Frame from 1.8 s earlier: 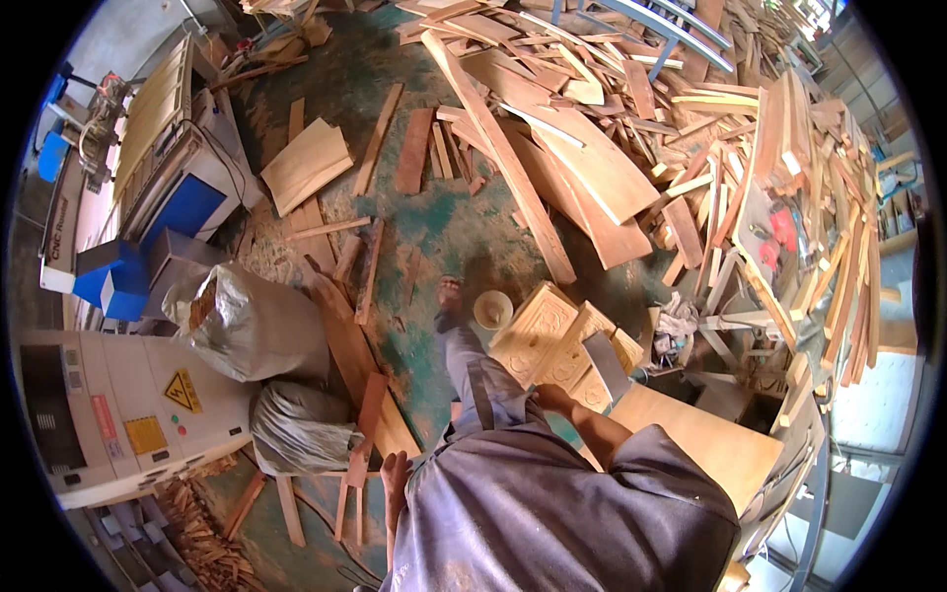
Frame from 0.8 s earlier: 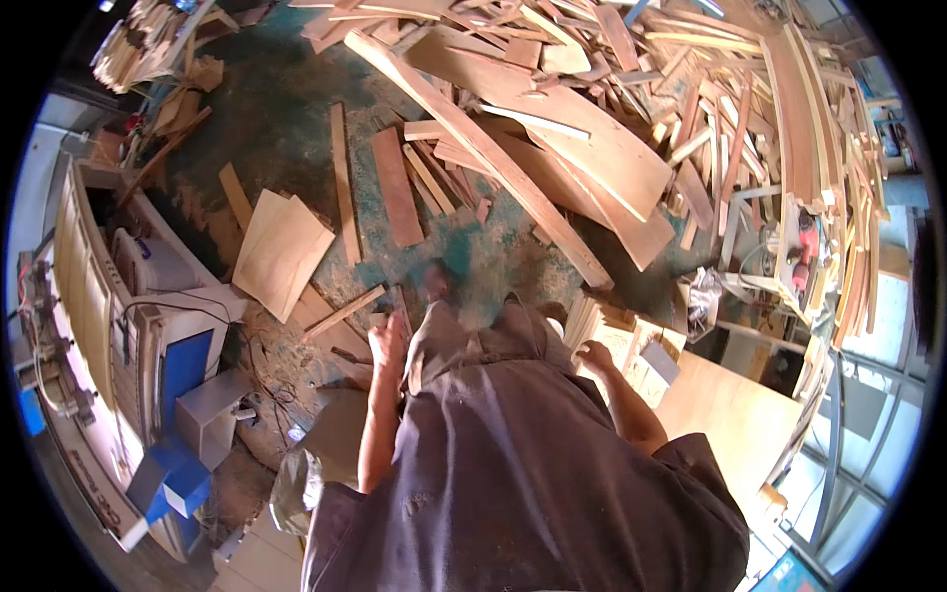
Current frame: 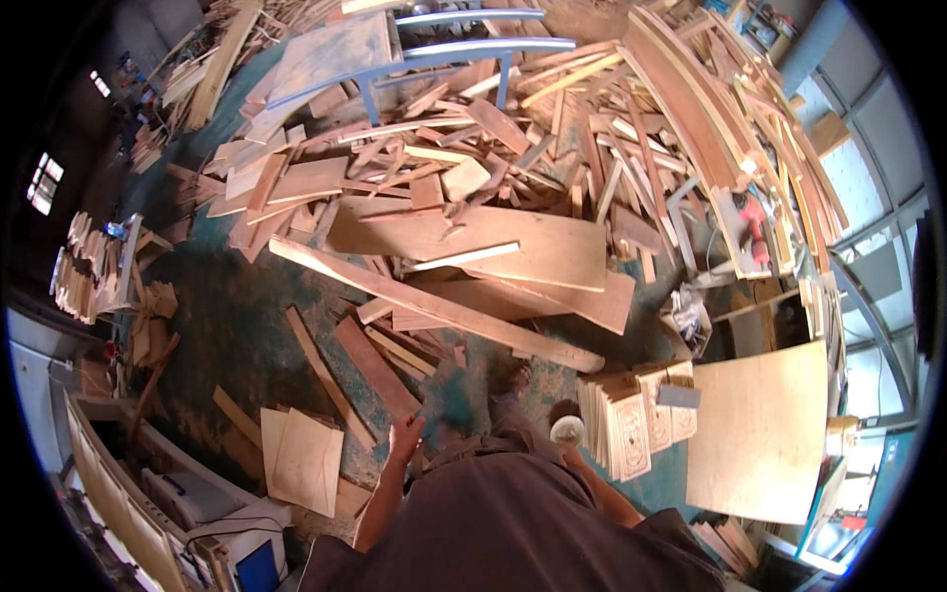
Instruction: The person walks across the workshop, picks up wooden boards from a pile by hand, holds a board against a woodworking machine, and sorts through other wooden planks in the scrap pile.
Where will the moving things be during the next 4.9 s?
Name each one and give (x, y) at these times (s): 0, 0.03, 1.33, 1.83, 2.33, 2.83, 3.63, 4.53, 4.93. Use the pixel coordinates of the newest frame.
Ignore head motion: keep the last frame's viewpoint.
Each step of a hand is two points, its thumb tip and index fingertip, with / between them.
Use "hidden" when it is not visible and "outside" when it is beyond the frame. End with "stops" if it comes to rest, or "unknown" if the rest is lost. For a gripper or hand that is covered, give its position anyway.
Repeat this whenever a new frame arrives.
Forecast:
left hand: (422, 415)/(420, 426) (424, 414)/(421, 424) (396, 406)/(394, 412) (410, 366)/(409, 370) (424, 343)/(419, 348) (507, 238)/(487, 243) (529, 208)/(509, 187) (471, 145)/(453, 151) (502, 82)/(495, 87)
right hand: (549, 449)/(546, 445) (551, 446)/(549, 441) (541, 448)/(540, 449) (554, 428)/(553, 427) (579, 395)/(580, 395) (580, 396)/(580, 395) (559, 313)/(559, 315) (598, 113)/(599, 116) (615, 64)/(617, 66)

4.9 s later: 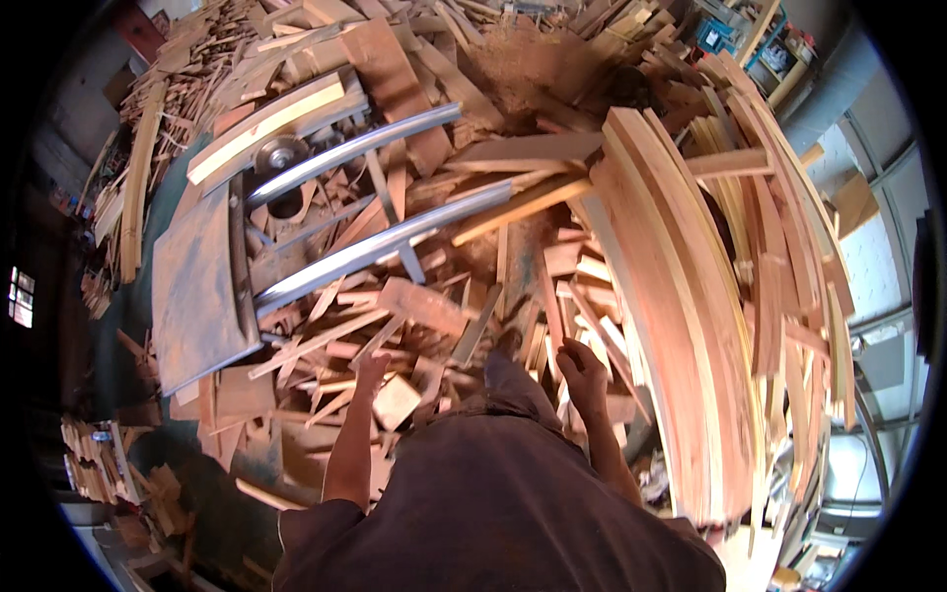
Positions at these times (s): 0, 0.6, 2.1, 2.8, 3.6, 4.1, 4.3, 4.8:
left hand: (391, 353)/(386, 351) (447, 252)/(425, 241) (448, 250)/(434, 236) (449, 248)/(433, 235) (448, 250)/(432, 237) (443, 260)/(436, 259) (442, 268)/(436, 269) (403, 146)/(399, 150)
right hand: (562, 351)/(567, 337) (628, 193)/(637, 178) (611, 121)/(623, 117) (605, 126)/(619, 116) (608, 132)/(617, 119) (603, 125)/(620, 121) (607, 125)/(628, 125) (639, 162)/(640, 136)

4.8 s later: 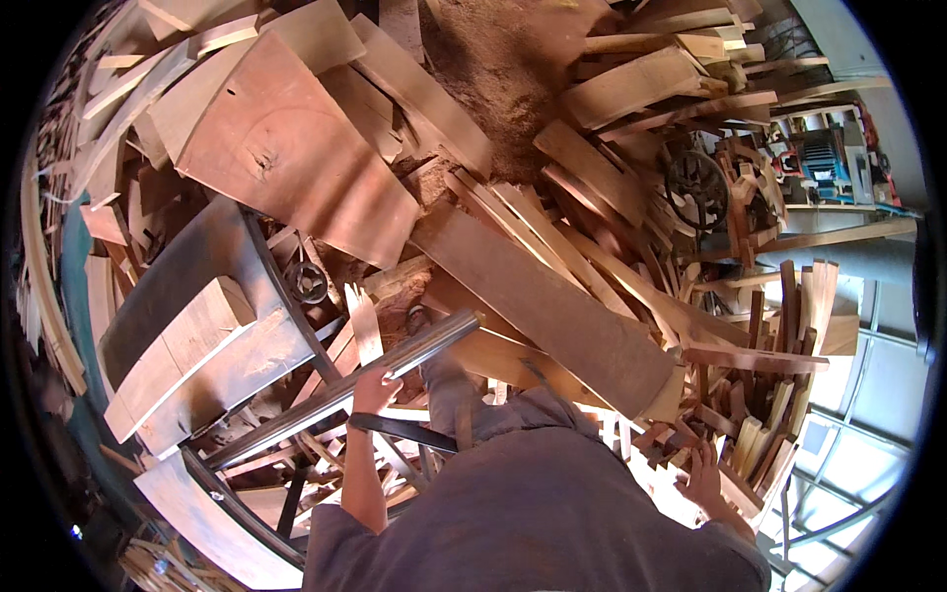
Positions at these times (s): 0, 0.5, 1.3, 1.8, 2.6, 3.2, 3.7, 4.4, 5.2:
left hand: (402, 381)/(394, 377) (404, 378)/(385, 358) (404, 366)/(385, 353) (401, 374)/(392, 361) (421, 270)/(395, 273) (450, 115)/(435, 123) (401, 42)/(392, 46) (487, 52)/(488, 51) (452, 65)/(449, 78)
right hand: (678, 481)/(696, 447) (672, 478)/(695, 445) (672, 472)/(700, 440) (676, 374)/(688, 362) (642, 75)/(640, 68) (616, 146)/(613, 151) outside outside outside

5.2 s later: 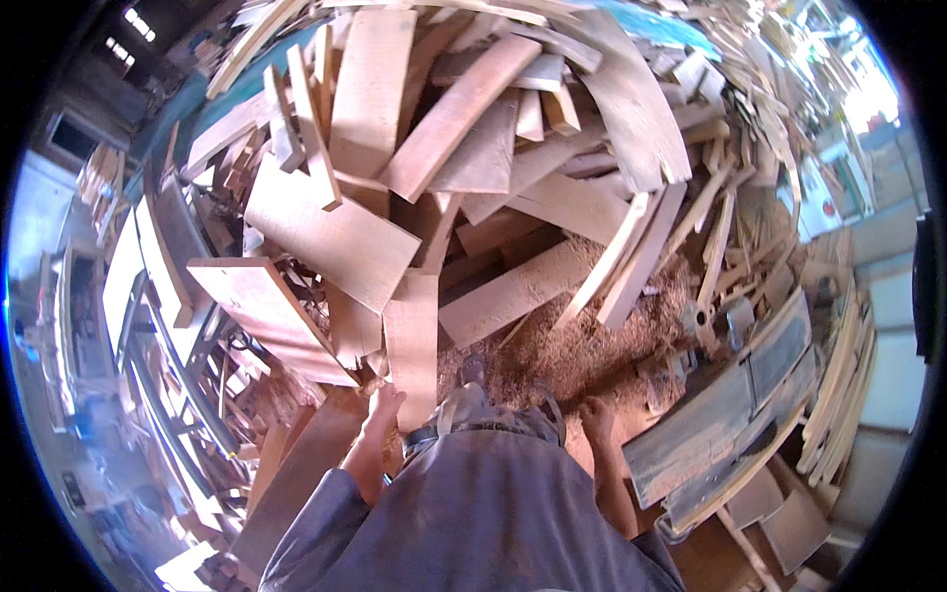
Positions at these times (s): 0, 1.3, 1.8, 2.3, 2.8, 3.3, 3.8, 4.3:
thick reddish-brown wooden board: (462, 115) (462, 115) (462, 115) (463, 104) (470, 110) (465, 202) (460, 230) (466, 230)
left hand: (404, 391)/(397, 392) (429, 421)/(418, 421) (421, 277)/(393, 250) (415, 201)/(403, 163) (472, 217)/(450, 183) (468, 320)/(489, 297) (451, 322)/(479, 315) (475, 327)/(487, 325)
right hand: (582, 401)/(585, 394) (588, 410)/(590, 402) (570, 422)/(577, 418) (553, 458)/(555, 455) (551, 440)/(558, 437) (566, 422)/(570, 416) (574, 421)/(577, 417) (572, 429)/(573, 426)

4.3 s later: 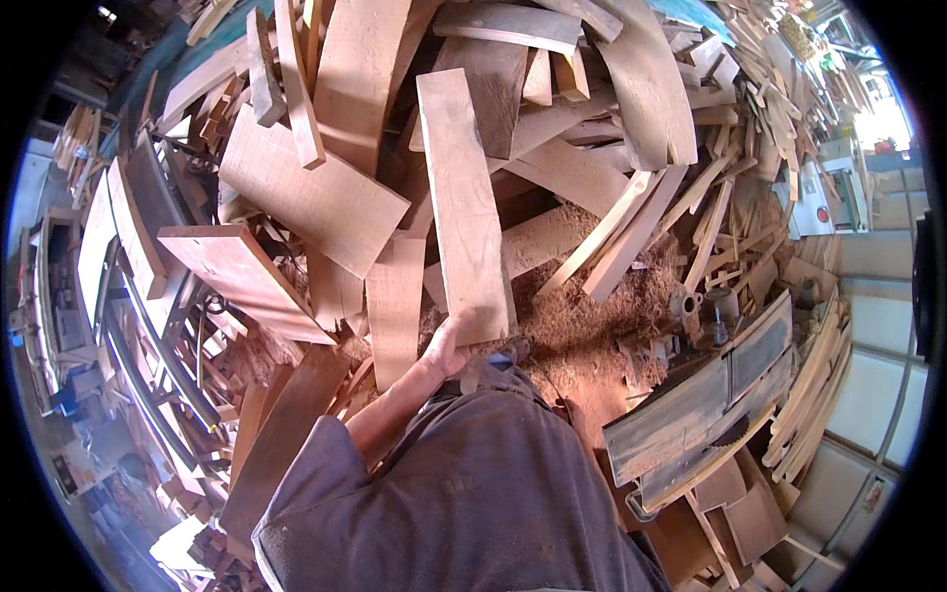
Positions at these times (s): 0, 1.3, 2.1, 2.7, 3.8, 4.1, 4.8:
thick reddish-brown wooden board: (466, 204) (462, 199) (441, 219) (439, 239) (447, 237) (442, 246) (458, 239)
left hand: (469, 308)/(480, 304) (460, 287)/(474, 298) (404, 192)/(444, 187) (391, 223)/(457, 206) (414, 196)/(450, 203) (447, 220)/(456, 224) (469, 228)/(483, 227)
right hand: (553, 404)/(554, 400) (498, 303)/(508, 295) (518, 304)/(522, 296) (489, 322)/(483, 317) (481, 334)/(505, 301) (497, 365)/(511, 326) (524, 406)/(543, 372)

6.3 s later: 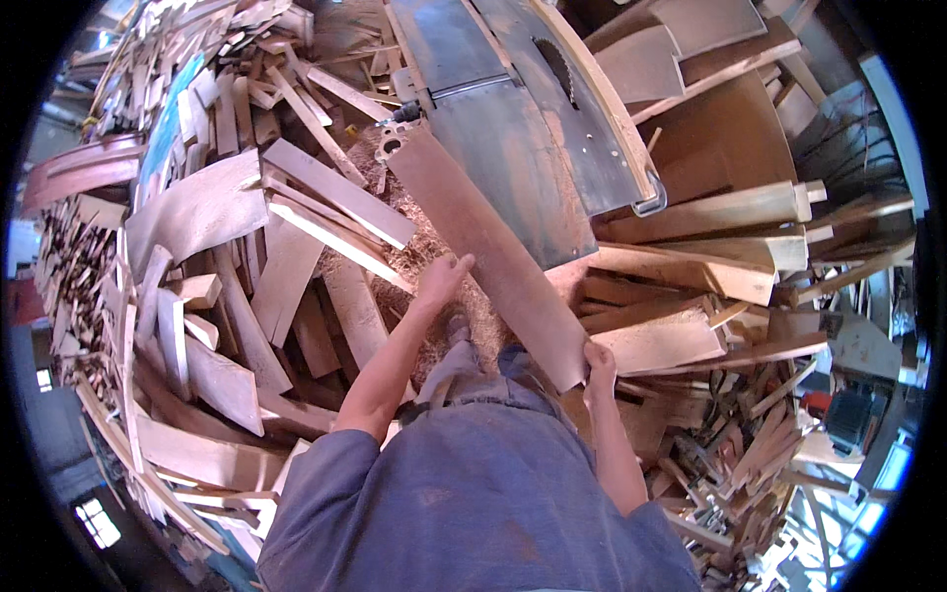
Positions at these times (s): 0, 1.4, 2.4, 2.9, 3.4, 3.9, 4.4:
thick reddish-brown wooden board: (487, 252) (487, 232) (458, 216) (467, 222) (473, 220) (488, 226) (487, 245)
left hand: (475, 258)/(459, 273) (454, 257)/(440, 249) (443, 219)/(441, 218) (424, 188)/(427, 189) (423, 203)/(427, 203) (452, 261)/(465, 264) (473, 269)/(497, 277)
right hand: (589, 343)/(590, 342) (542, 283)/(554, 252) (481, 263)/(483, 221) (479, 265)/(480, 220) (479, 264)/(480, 220) (490, 260)/(493, 218) (573, 288)/(589, 277)

